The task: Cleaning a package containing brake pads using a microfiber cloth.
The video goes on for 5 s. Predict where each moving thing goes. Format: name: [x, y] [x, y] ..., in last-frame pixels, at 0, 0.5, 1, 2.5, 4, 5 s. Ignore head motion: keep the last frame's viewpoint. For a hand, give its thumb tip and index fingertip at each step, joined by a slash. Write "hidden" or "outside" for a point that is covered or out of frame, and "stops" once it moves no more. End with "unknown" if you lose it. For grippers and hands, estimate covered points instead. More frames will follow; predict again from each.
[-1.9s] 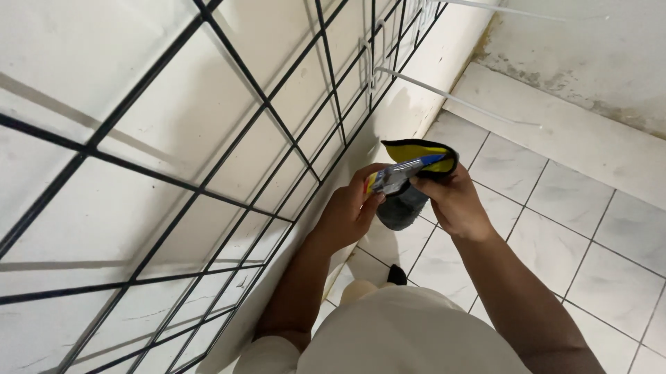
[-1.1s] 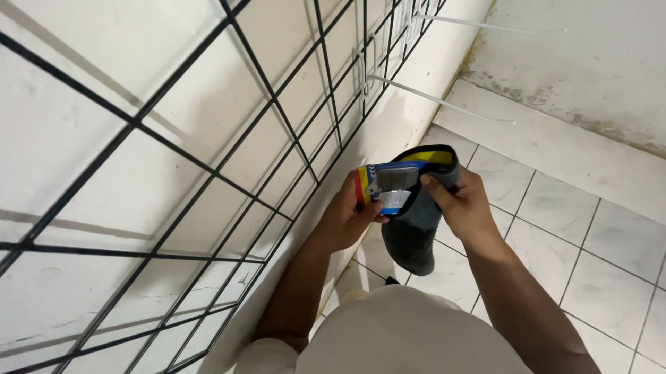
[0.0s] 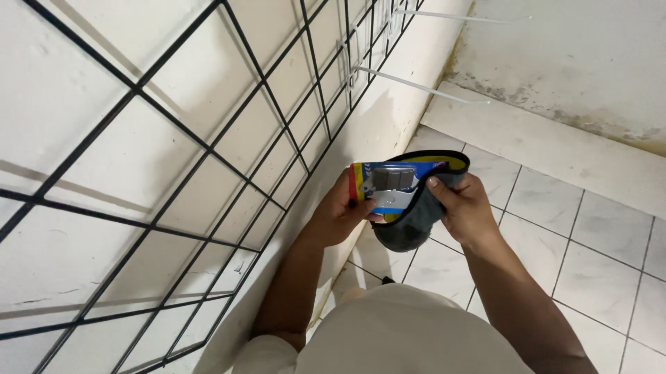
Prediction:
blue brake pad package: [393, 184] [394, 182] [397, 185] [393, 182] [396, 187] [403, 198]
grey and yellow microfiber cloth: [424, 206] [421, 212] [426, 214] [435, 200] [424, 206] [435, 199]
left hand: [372, 202]/[375, 174] [373, 199]/[373, 170] [377, 203]/[376, 174] [373, 200]/[371, 170] [377, 209]/[378, 184] [379, 215]/[381, 183]
right hand: [430, 180]/[429, 181] [430, 184]/[432, 189] [430, 183]/[433, 187] [436, 198]/[435, 169] [421, 196]/[426, 188] [435, 204]/[440, 184]

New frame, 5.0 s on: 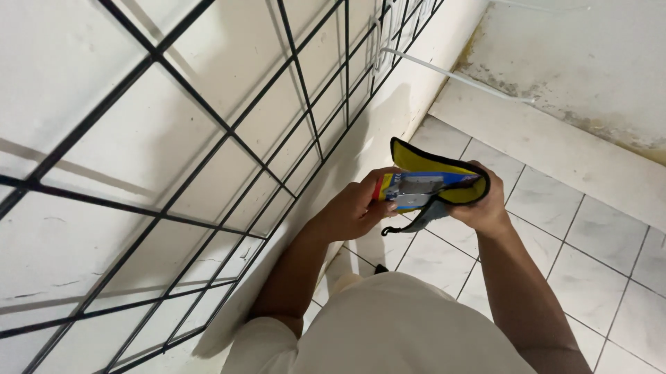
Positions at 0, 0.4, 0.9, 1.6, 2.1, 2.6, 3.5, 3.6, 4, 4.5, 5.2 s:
blue brake pad package: [418, 189] [418, 182] [417, 184] [416, 180] [418, 194] [419, 190] [419, 194] [420, 195] [416, 187] [409, 178] [407, 171]
grey and yellow microfiber cloth: [445, 193] [441, 192] [438, 200] [436, 195] [436, 216] [434, 204] [434, 226] [435, 226] [427, 216] [437, 202] [473, 185]
left hand: [391, 205]/[396, 172] [388, 201]/[394, 168] [390, 203]/[395, 167] [388, 199]/[395, 167] [394, 206]/[404, 173] [390, 208]/[398, 175] [394, 207]/[401, 172] [391, 209]/[400, 175] [391, 202]/[398, 169] [388, 195]/[389, 157] [388, 194]/[386, 157]
right hand: [445, 199]/[453, 179] [443, 195]/[450, 179] [442, 194]/[446, 181] [430, 192]/[437, 167] [445, 192]/[454, 181] [444, 192]/[453, 166] [451, 210]/[430, 172] [441, 220]/[427, 183] [425, 196]/[417, 184] [446, 177]/[447, 174] [427, 207]/[429, 169]

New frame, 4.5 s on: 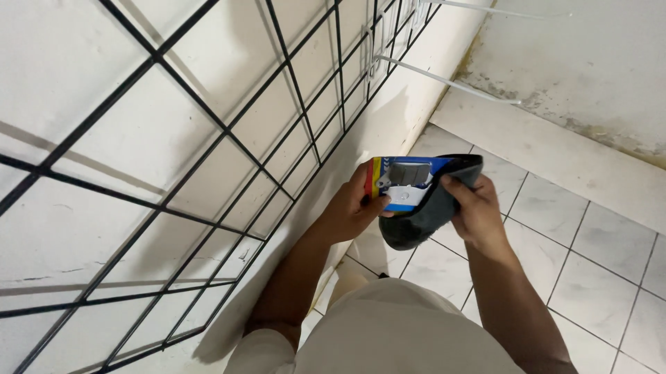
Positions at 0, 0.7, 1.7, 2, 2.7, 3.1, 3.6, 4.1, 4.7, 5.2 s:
blue brake pad package: [408, 182] [406, 175] [406, 174] [409, 175] [404, 171] [409, 162] [408, 165] [407, 169] [404, 167] [401, 167]
grey and yellow microfiber cloth: [437, 206] [471, 188] [433, 194] [428, 198] [427, 194] [431, 193] [423, 199] [429, 198] [425, 196] [424, 194]
left hand: [388, 198]/[388, 162] [388, 197]/[385, 162] [390, 198]/[385, 159] [393, 201]/[387, 159] [390, 202]/[391, 177] [388, 203]/[391, 170] [390, 204]/[392, 168] [392, 203]/[395, 174] stops
right hand: [446, 182]/[447, 178] [425, 210]/[428, 173] [431, 202]/[426, 182] [434, 200]/[428, 180] [425, 202]/[415, 181] [417, 208]/[404, 182] [417, 208]/[399, 184] [429, 203]/[420, 185] [418, 202]/[410, 189] [417, 201]/[415, 196]

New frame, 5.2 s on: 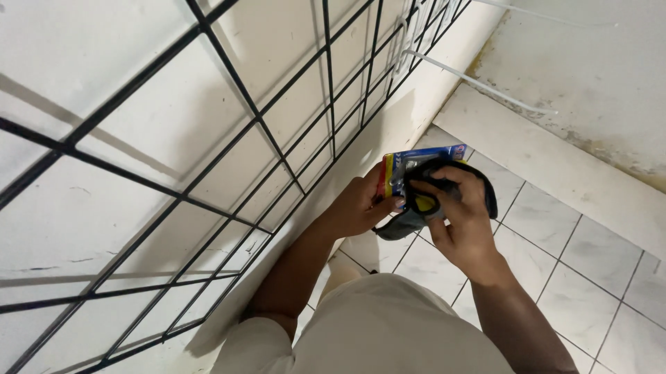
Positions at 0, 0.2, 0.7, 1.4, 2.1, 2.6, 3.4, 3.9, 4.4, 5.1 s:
blue brake pad package: [412, 167] [412, 168] [418, 165] [414, 172] [417, 183] [414, 180] [418, 186] [421, 182] [405, 172] [408, 174]
grey and yellow microfiber cloth: [433, 196] [433, 198] [432, 200] [433, 206] [444, 209] [440, 207] [459, 198] [438, 225] [419, 223] [422, 223]
left hand: [397, 204]/[402, 175] [397, 204]/[402, 174] [394, 208]/[401, 177] [397, 209]/[403, 173] [398, 209]/[401, 189] [395, 207]/[400, 187] [397, 211]/[404, 192] [395, 199]/[396, 162] [395, 194]/[383, 151] [397, 195]/[393, 160]
right hand: [426, 203]/[424, 197] [426, 206]/[419, 187] [428, 221]/[410, 188] [436, 220]/[418, 191] [447, 206]/[440, 190] [441, 207]/[430, 189] [459, 193]/[460, 169] [454, 189]/[463, 187] [415, 205]/[438, 182] [410, 211]/[433, 180]

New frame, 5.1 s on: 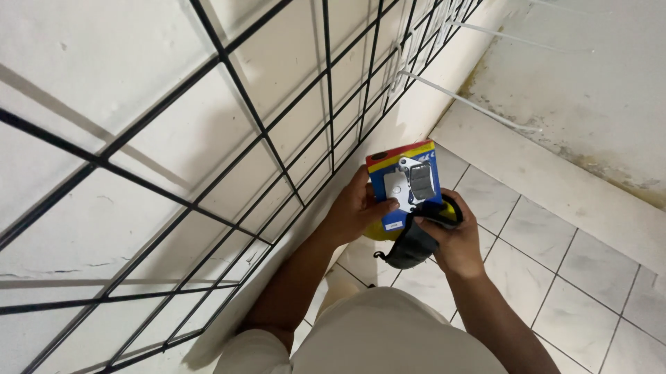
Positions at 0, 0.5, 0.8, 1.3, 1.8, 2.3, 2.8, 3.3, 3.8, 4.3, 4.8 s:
blue brake pad package: [405, 185] [403, 187] [404, 191] [408, 186] [412, 188] [416, 191] [422, 184] [430, 178] [429, 176] [413, 173] [415, 175]
grey and yellow microfiber cloth: [419, 233] [427, 237] [427, 231] [417, 232] [418, 231] [418, 233] [420, 234] [426, 223] [422, 222] [408, 221] [414, 220]
left hand: [394, 206]/[389, 172] [393, 207]/[390, 177] [394, 210]/[391, 178] [396, 211]/[399, 179] [394, 211]/[399, 183] [396, 213]/[403, 183] [401, 209]/[407, 180] [404, 202]/[400, 159] [408, 207]/[398, 158] [397, 211]/[381, 163] [396, 208]/[379, 161]
right hand: [407, 221]/[429, 191] [424, 218]/[444, 185] [419, 213]/[435, 183] [418, 207]/[431, 187] [419, 211]/[426, 201] [418, 214]/[425, 205] [424, 208]/[434, 199] [425, 202]/[438, 194] [419, 202]/[429, 197] [409, 199]/[413, 202] [411, 202]/[417, 197]

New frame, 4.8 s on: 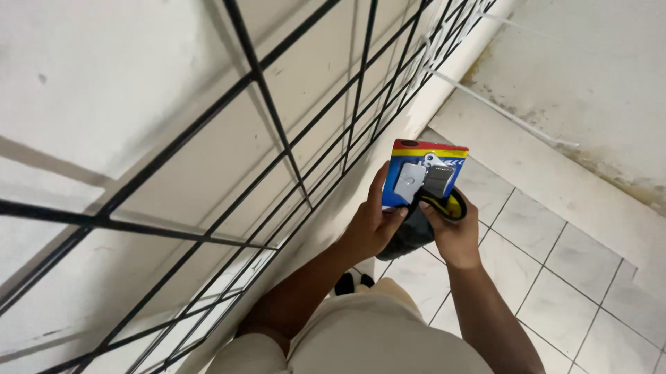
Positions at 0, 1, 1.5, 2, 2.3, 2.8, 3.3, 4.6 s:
blue brake pad package: [424, 177] [429, 179] [428, 184] [427, 186] [427, 185] [430, 190] stops
grey and yellow microfiber cloth: [420, 222] [428, 225] [427, 229] [427, 233] [433, 232] [442, 232] stops
left hand: [402, 211]/[385, 161] [412, 213]/[395, 161] [412, 214]/[394, 166] [410, 215]/[391, 168] [417, 222]/[393, 166] [417, 225]/[399, 174] stops
right hand: [417, 204]/[424, 199] [426, 204]/[433, 210] [425, 209]/[430, 211] [426, 212]/[435, 211] [420, 217]/[430, 207] [437, 219]/[446, 205] [448, 196]/[454, 195] [453, 193]/[460, 194]

